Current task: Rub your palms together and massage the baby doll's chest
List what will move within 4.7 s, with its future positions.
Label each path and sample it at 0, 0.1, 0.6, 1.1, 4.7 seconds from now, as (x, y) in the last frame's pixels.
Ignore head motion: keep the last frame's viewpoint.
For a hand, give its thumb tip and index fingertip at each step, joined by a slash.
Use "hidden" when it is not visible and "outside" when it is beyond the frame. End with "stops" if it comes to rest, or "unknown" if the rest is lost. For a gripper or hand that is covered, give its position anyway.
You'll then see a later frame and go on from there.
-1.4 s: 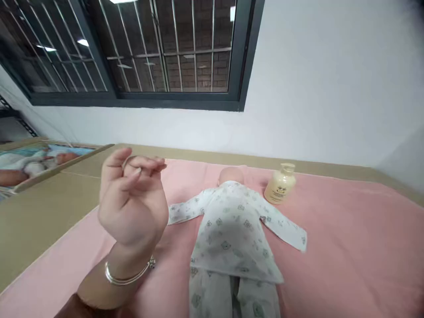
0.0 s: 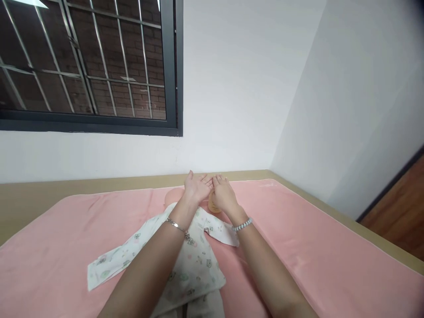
left hand: (194, 170)/(207, 174) (192, 170)/(207, 173) (169, 180)/(183, 176) (136, 192)/(151, 179) unknown
right hand: (214, 190)/(213, 177) (214, 189)/(212, 178) (209, 193)/(213, 178) (208, 198)/(215, 179) unknown

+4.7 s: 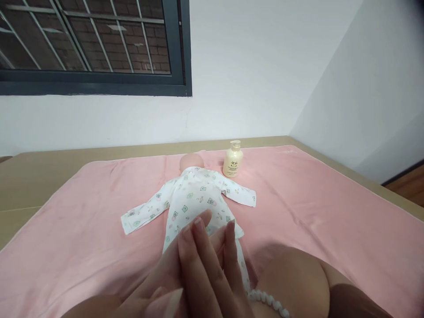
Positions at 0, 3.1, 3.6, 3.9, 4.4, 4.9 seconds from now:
baby doll in white patterned pajamas: (200, 210) (200, 210) (200, 210) (200, 210) (200, 210) (200, 220)

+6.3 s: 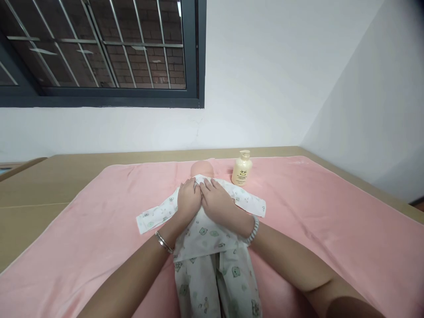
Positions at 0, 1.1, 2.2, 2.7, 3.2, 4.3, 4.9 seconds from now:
left hand: (196, 185)/(195, 179) (197, 185)/(198, 188) (199, 190)/(199, 191) (199, 192)/(199, 194) (200, 188)/(198, 186) (200, 186)/(201, 189) (203, 189)/(202, 187)
right hand: (202, 195)/(199, 183) (205, 196)/(204, 186) (206, 187)/(211, 186) (205, 189)/(209, 187) (205, 188)/(207, 181) (205, 190)/(208, 177) (208, 185)/(209, 183)

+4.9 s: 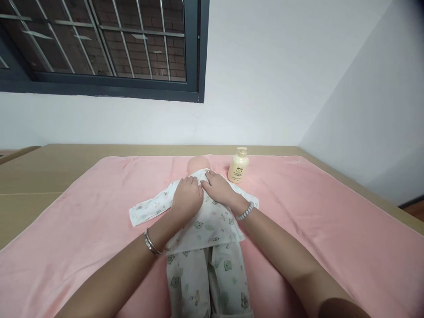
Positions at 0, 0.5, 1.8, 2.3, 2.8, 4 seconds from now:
left hand: (198, 184)/(197, 182) (196, 184)/(193, 182) (164, 151)/(174, 153) (166, 169)/(167, 142) (218, 157)/(222, 156) (199, 146)/(214, 148)
right hand: (203, 180)/(204, 179) (201, 181)/(204, 176) (191, 191)/(192, 172) (185, 193)/(184, 180) unknown

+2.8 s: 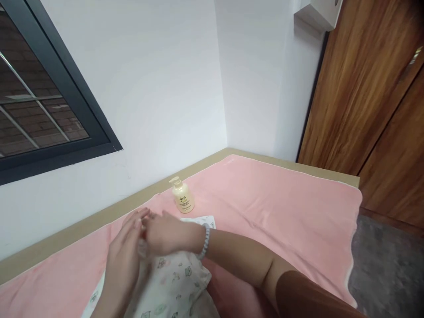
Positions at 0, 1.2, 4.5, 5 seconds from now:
left hand: (139, 221)/(150, 212) (114, 220)/(139, 207) unknown

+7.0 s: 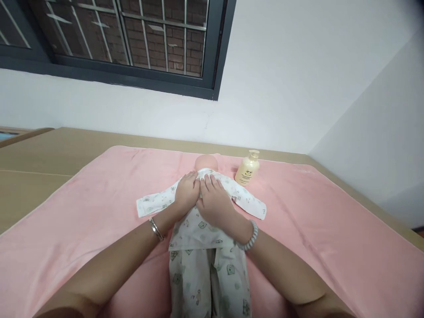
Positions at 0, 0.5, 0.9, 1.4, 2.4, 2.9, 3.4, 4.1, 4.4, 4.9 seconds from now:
left hand: (197, 180)/(199, 174) (198, 180)/(201, 177) (199, 178)/(200, 182) (202, 182)/(203, 180) (205, 185)/(204, 182) (202, 181)/(201, 179) (204, 183)/(203, 180) (202, 180)/(201, 178) (202, 180)/(199, 176) (200, 177)/(199, 180)
right hand: (199, 195)/(201, 178) (206, 186)/(211, 177) (207, 187)/(211, 179) (208, 183)/(211, 176) (212, 179)/(212, 176) (209, 182)/(212, 174) (210, 180)/(212, 180) (207, 182)/(212, 179) stops

